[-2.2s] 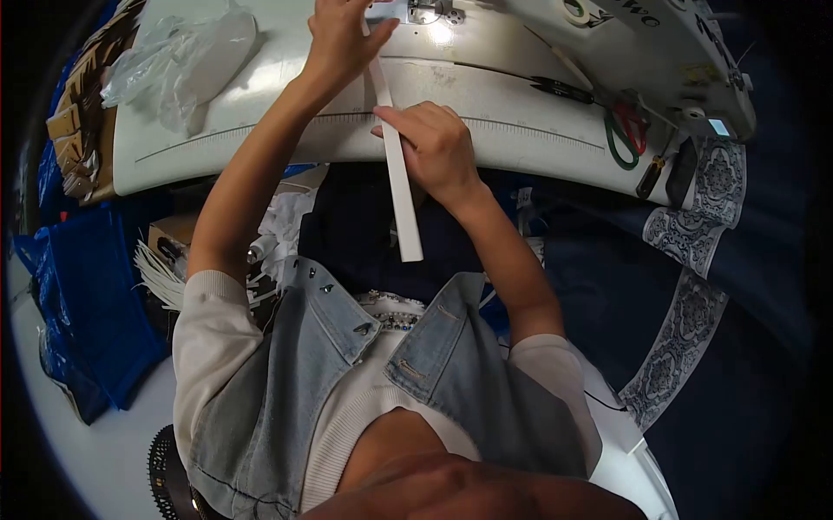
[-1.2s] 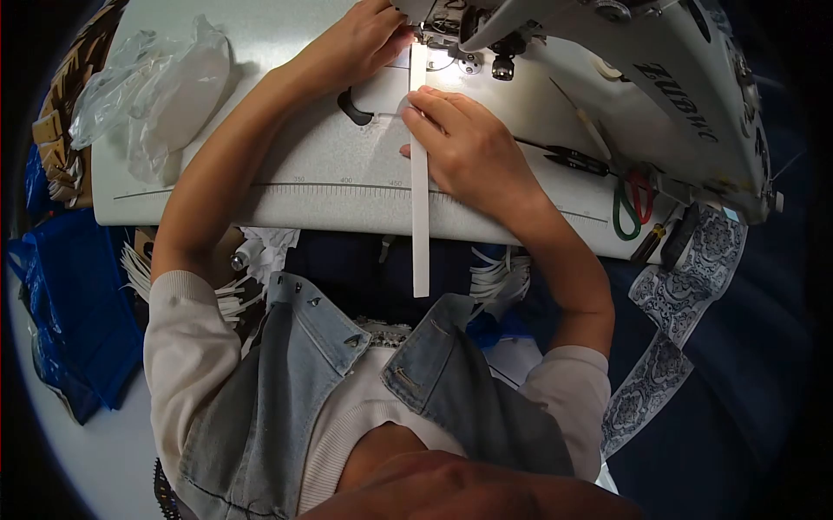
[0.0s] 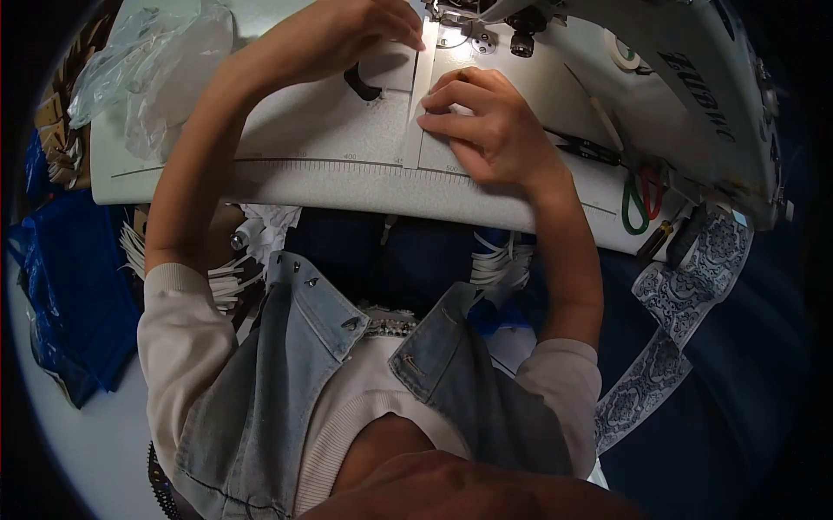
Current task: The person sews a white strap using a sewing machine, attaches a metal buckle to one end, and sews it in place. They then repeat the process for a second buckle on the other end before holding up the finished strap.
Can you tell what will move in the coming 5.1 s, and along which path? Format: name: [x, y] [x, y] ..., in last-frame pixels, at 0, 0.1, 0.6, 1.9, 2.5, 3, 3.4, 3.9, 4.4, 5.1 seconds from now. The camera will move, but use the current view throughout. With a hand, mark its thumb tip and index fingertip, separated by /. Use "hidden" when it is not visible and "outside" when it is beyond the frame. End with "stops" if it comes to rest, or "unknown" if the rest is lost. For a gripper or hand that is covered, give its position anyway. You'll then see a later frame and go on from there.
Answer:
white strap: [420, 84] [421, 85] [425, 70] [424, 56] [429, 51] [426, 46] [426, 46] [426, 46] [426, 46] [428, 34]
metal buckle: hidden hidden hidden hidden hidden hidden hidden hidden [339, 151] [431, 75]
left hand: [387, 55]/[413, 50] [381, 63]/[420, 59] [388, 61]/[420, 57] [424, 68]/[449, 64] [164, 83]/[165, 68] [190, 63]/[189, 49] [175, 60]/[179, 59] [203, 27]/[196, 29] [308, 139]/[325, 151] [416, 75]/[430, 57]
right hand: [456, 131]/[429, 123] [454, 127]/[428, 121] [458, 108]/[428, 98] [459, 89]/[429, 73] [454, 94]/[428, 76] [375, 120]/[343, 114] [398, 155]/[378, 146] [407, 165]/[387, 157] [372, 155]/[357, 137] [440, 76]/[430, 63]

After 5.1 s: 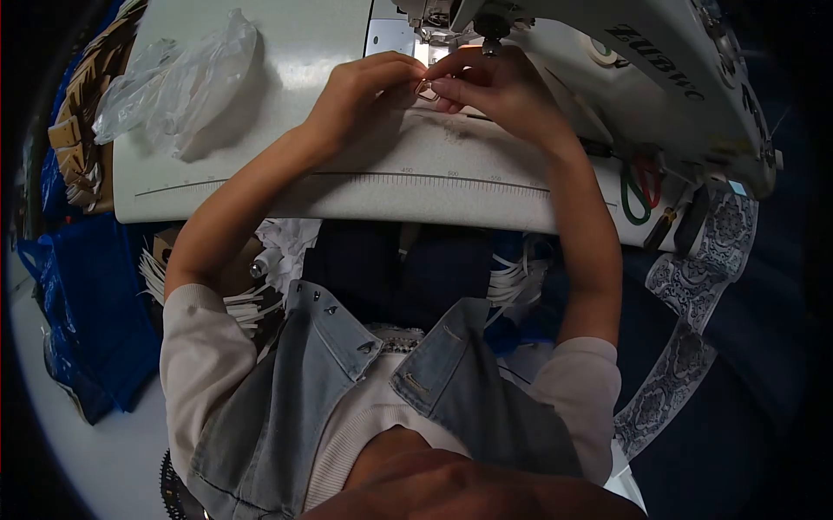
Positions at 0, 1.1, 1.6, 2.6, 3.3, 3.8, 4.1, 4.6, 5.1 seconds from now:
metal buckle: [427, 90] [426, 47] [423, 73] [423, 72] [425, 72] [426, 73] [420, 81] stops
left hand: [414, 91]/[425, 74] [414, 50]/[416, 42] [409, 74]/[410, 63] [403, 70]/[420, 57] [410, 72]/[423, 59] [404, 76]/[419, 59] [392, 79]/[415, 66] [413, 78]/[417, 67] [400, 76]/[418, 68]
right hand: [434, 88]/[425, 79] [414, 85]/[426, 77] [433, 75]/[433, 72] [436, 82]/[450, 86] [441, 73]/[440, 64] [444, 80]/[445, 75] [445, 92]/[433, 74] [432, 111]/[423, 81] [438, 116]/[426, 85]

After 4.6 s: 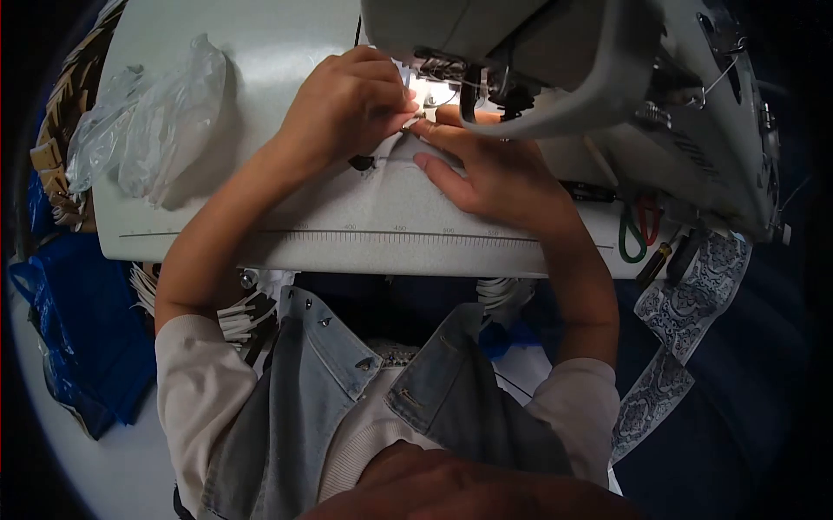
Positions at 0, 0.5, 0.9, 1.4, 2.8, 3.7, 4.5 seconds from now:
white strap: [419, 96] [416, 96] [421, 97] [421, 92] [423, 87] [417, 77] [425, 75]
metal buckle: [416, 120] [411, 122] [417, 119] [418, 113] [420, 100] [416, 93] [424, 89]
left hand: [404, 118]/[409, 106] [389, 117]/[409, 109] [405, 124]/[407, 112] [404, 113]/[406, 101] [408, 96]/[406, 86] [391, 75]/[395, 73] [378, 91]/[382, 78]
right hand: [425, 165]/[416, 128] [431, 165]/[418, 130] [424, 168]/[414, 131] [424, 166]/[416, 126] [435, 152]/[425, 110] [536, 80]/[514, 93] [437, 99]/[451, 89]

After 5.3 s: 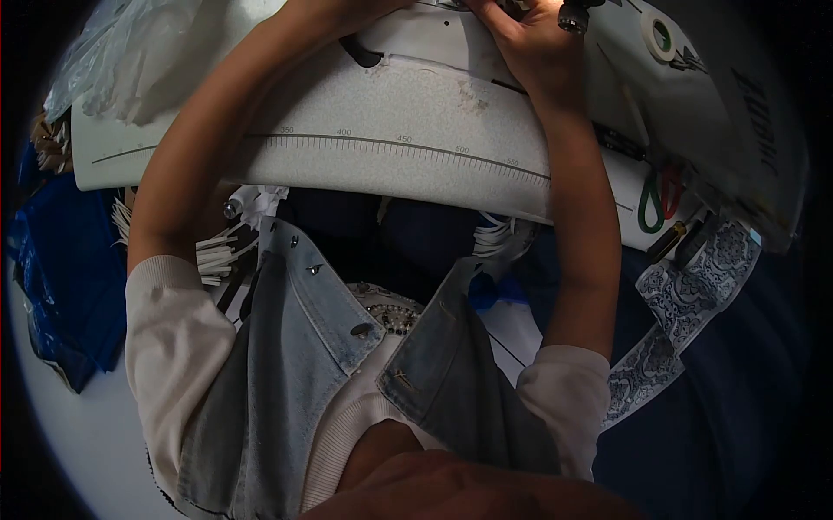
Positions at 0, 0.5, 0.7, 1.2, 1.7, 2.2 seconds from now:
left hand: [363, 10]/outside [371, 16]/[375, 4] [388, 8]/outside outside outside [406, 24]/[428, 11]
right hand: [472, 15]/[485, 13] [476, 14]/[489, 13] [471, 12]/[487, 10] outside [501, 3]/outside [523, 32]/[528, 16]

